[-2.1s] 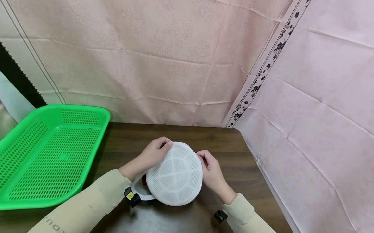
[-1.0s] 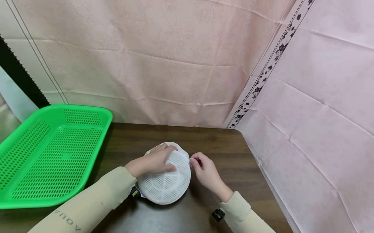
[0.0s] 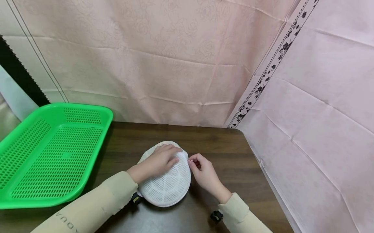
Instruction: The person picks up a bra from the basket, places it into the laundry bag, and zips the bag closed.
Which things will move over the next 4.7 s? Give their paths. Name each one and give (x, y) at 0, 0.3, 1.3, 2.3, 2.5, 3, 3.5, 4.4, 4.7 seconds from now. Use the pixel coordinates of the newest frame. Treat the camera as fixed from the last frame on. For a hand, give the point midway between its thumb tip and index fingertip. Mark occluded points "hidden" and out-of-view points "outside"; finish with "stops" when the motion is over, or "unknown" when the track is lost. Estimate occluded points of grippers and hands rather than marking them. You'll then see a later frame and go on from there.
left hand: (179, 155) (181, 157) (179, 155) (175, 150) (174, 149) (171, 147) (169, 147) (178, 154) (176, 159)

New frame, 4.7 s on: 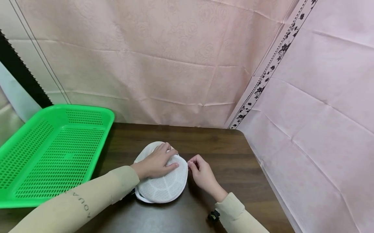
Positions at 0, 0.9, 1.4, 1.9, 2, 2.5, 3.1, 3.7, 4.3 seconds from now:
left hand: (177, 159) (172, 159) (171, 158) (170, 157) (170, 157) (169, 156) (168, 155) (167, 153) (185, 156)

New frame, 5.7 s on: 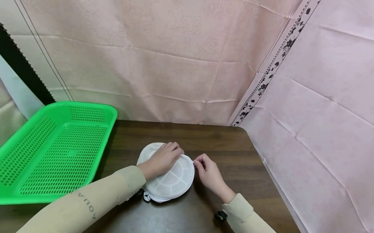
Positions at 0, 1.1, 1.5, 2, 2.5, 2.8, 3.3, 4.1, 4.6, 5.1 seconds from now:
left hand: (180, 155) (179, 155) (178, 154) (177, 153) (176, 152) (176, 152) (175, 152) (173, 150) (171, 149) (173, 146)

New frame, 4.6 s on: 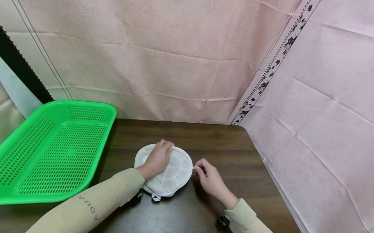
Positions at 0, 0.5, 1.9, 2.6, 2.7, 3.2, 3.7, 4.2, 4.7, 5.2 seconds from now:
left hand: (171, 148) (173, 146) (182, 158) (181, 157) (180, 156) (178, 154) (177, 153) stops

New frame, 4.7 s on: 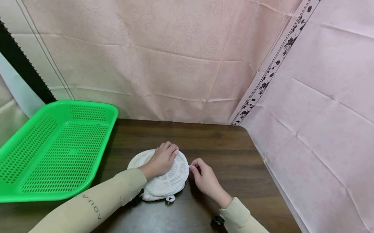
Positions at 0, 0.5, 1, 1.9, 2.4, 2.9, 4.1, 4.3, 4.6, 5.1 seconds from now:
left hand: (177, 152) (176, 152) (176, 151) (179, 149) (186, 160) (184, 159) (181, 157) (180, 156) (179, 155) (174, 150)

